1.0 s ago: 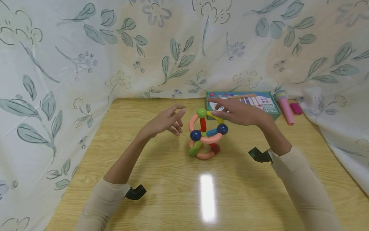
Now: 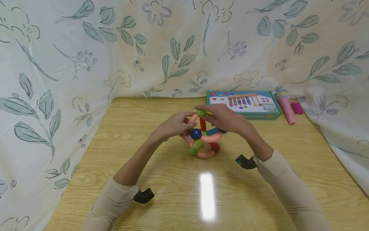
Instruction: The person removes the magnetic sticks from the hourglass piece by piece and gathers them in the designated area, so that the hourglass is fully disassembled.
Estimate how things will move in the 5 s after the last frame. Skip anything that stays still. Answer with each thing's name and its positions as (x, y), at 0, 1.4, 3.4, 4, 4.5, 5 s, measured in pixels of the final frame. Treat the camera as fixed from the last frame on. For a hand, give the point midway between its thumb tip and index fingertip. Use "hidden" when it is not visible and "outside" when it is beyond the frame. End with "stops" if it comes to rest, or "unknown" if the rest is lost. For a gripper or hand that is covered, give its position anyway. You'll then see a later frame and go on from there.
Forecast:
pink curved magnetic stick: (193, 119) (178, 119) hidden (115, 121) stops
dark blue magnetic ball: (196, 134) (196, 134) (196, 134) (195, 132) (194, 128) (194, 124)
yellow curved magnetic stick: (212, 115) (212, 115) (212, 115) (208, 109) (206, 104) (205, 100)
left hand: (199, 120) (182, 118) unknown
right hand: (200, 115) (200, 114) (199, 113) (204, 113) (204, 108) (203, 105)

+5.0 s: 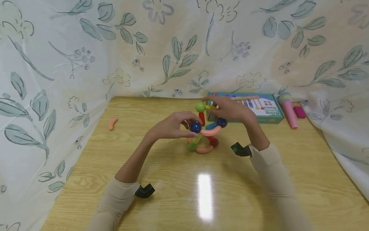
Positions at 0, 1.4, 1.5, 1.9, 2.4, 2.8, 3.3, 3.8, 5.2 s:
dark blue magnetic ball: (195, 128) (194, 128) (193, 128) (193, 128) (192, 128) (189, 127) (185, 124) (157, 105) (122, 97)
left hand: (200, 132) (201, 132) (200, 133) (200, 133) (199, 133) (196, 132) (192, 127) (162, 106) (120, 97)

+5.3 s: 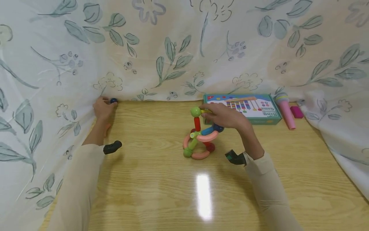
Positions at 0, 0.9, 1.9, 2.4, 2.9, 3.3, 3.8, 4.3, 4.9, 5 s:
green magnetic ball: (195, 112) (196, 112) (192, 113) (188, 111) (157, 100) (124, 97) (119, 97) (119, 99) (118, 98) (125, 107)
left hand: (111, 100) (201, 109) (198, 116) (196, 113) (163, 99) (130, 96) (119, 99) stops

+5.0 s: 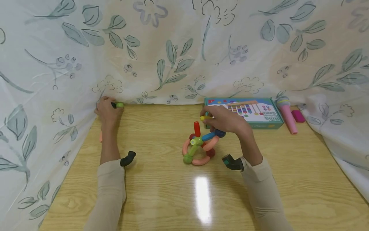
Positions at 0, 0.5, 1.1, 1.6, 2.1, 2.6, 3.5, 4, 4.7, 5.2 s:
yellow curved magnetic stick: (205, 118) (206, 118) (208, 119) (211, 122) (213, 125) (210, 120) (199, 114) (148, 117) (108, 135) (109, 135)
left hand: (119, 102) (183, 123) (214, 139) (209, 119) (207, 119) (204, 116) (194, 112) (146, 119) (104, 135) (108, 132)
right hand: (203, 120) (205, 118) (206, 119) (209, 120) (211, 118) (216, 126) (214, 131) stops

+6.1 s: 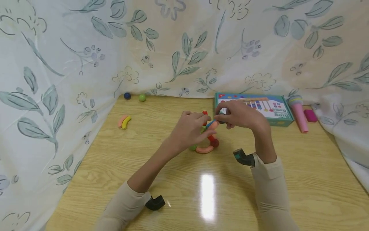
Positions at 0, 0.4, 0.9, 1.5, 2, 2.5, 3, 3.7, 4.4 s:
pink curved magnetic stick: (213, 127) (213, 125) (209, 124) (192, 113) (156, 109) (134, 119) (131, 121) stops
dark blue magnetic ball: hidden (221, 120) (220, 119) (220, 119) (220, 119) (220, 119) (220, 119) (219, 118) (211, 117)
left hand: (214, 128) (215, 126) (216, 122) (198, 107) (159, 109) (136, 119) (129, 117) (164, 117) (211, 121)

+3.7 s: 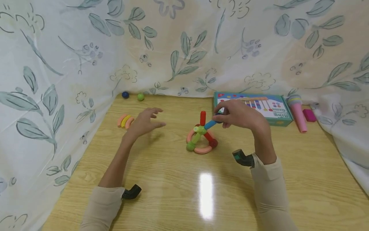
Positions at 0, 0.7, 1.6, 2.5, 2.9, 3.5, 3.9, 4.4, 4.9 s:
dark blue magnetic ball: (219, 118) (211, 117) (211, 117) (166, 99) (149, 96) (145, 95) (140, 95) (141, 94) (143, 94)
left hand: (163, 117) (211, 121) (214, 119) (169, 100) (151, 96) (145, 96) (140, 95) (148, 92) (202, 130)
right hand: (215, 120) (211, 117) (210, 126) (208, 128) (208, 128) (209, 129) (208, 129) (209, 128) (213, 136)

